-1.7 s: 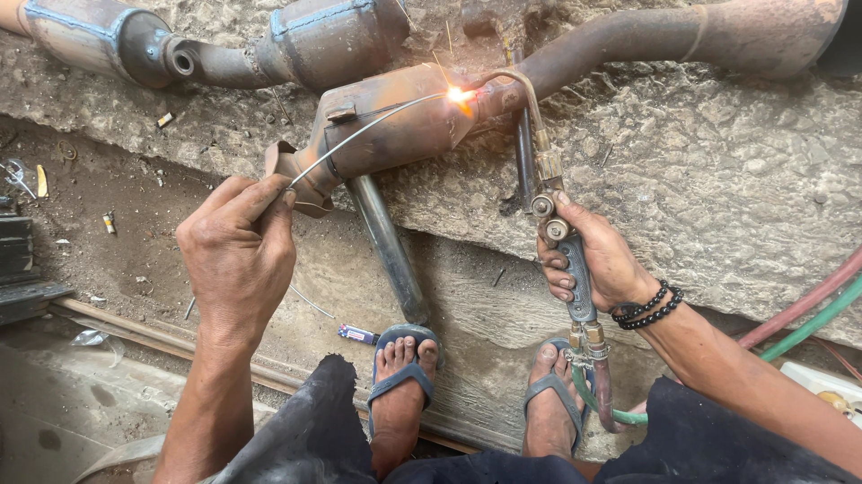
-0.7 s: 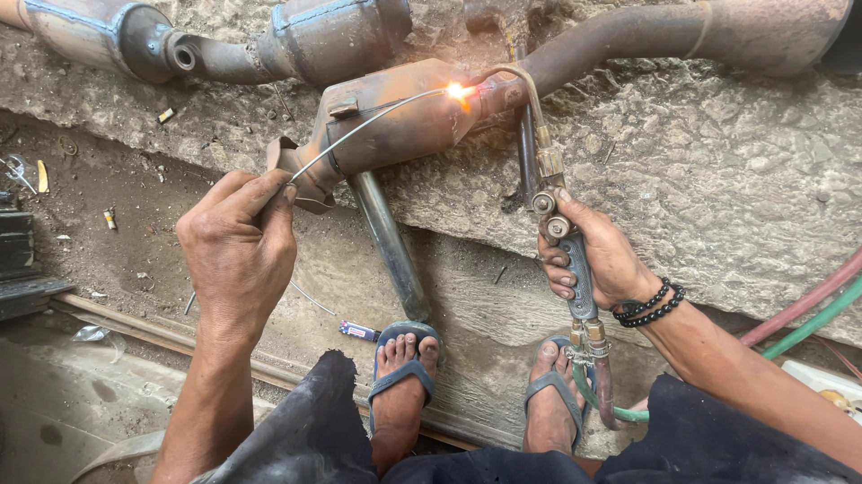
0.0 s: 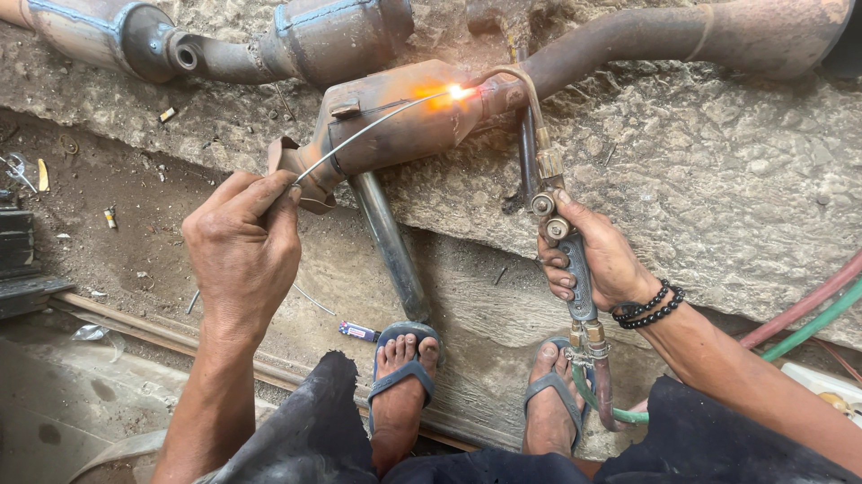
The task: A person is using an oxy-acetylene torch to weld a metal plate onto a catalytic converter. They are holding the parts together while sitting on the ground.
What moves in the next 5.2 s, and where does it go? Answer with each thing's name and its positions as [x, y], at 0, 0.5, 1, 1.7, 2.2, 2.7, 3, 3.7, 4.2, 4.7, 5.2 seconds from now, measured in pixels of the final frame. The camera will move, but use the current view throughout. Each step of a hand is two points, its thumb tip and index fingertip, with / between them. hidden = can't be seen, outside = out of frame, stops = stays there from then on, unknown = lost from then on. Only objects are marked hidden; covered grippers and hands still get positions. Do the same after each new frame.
thin curved filler rod: [360, 130] [356, 132] [353, 132] [352, 135] [350, 135] [348, 136] [347, 138] [345, 139] [407, 218] [420, 249] [366, 275]
left hand: [287, 194]/[303, 188] [284, 195]/[302, 190] [286, 196]/[301, 190] [284, 196]/[299, 190] [284, 197]/[299, 191] [283, 199]/[298, 193] [282, 200]/[296, 192] [281, 205]/[294, 194] [358, 268]/[368, 259] [376, 291]/[384, 276] [406, 471]/outside
right hand: [557, 197]/[551, 245] [554, 198]/[552, 246] [552, 199]/[550, 247] [552, 199]/[549, 247] [551, 201]/[550, 247] [547, 203]/[547, 248] [547, 203]/[547, 249] [545, 204]/[543, 248] [542, 206]/[543, 250] [543, 209]/[544, 251] [545, 213]/[541, 258]

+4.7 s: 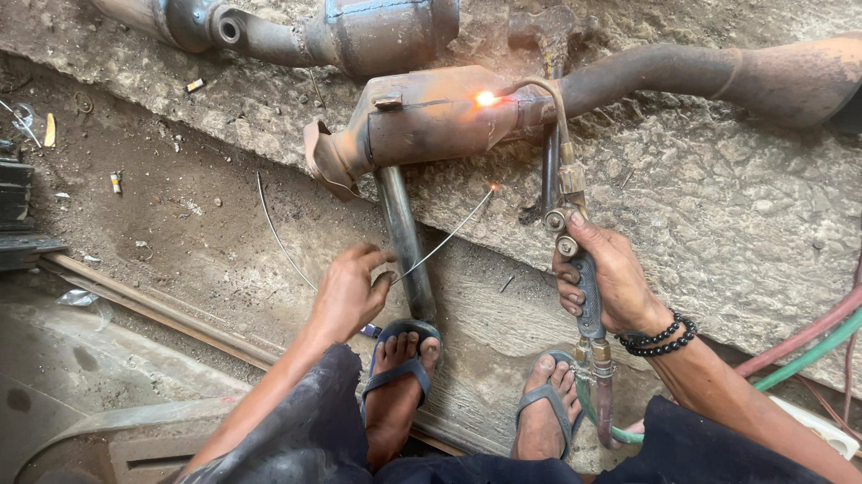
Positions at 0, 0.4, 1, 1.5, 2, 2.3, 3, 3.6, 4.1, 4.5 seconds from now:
thin curved filler rod: [436, 247] [415, 259] [415, 259] [415, 259] [429, 255] [430, 244] [417, 228] [434, 231] stops
left hand: [388, 284]/[398, 271] [443, 454]/outside [418, 392]/[476, 415] [457, 372]/[446, 369] [393, 314]/[389, 284] [383, 295]/[393, 292] [362, 266]/[373, 258] [383, 281]/[395, 278] stops
right hand: [571, 219]/[565, 260] [571, 224]/[561, 268] [572, 224]/[565, 266] [570, 221]/[563, 262] [563, 221]/[557, 262] [562, 221]/[555, 261] [559, 220]/[553, 259] stops

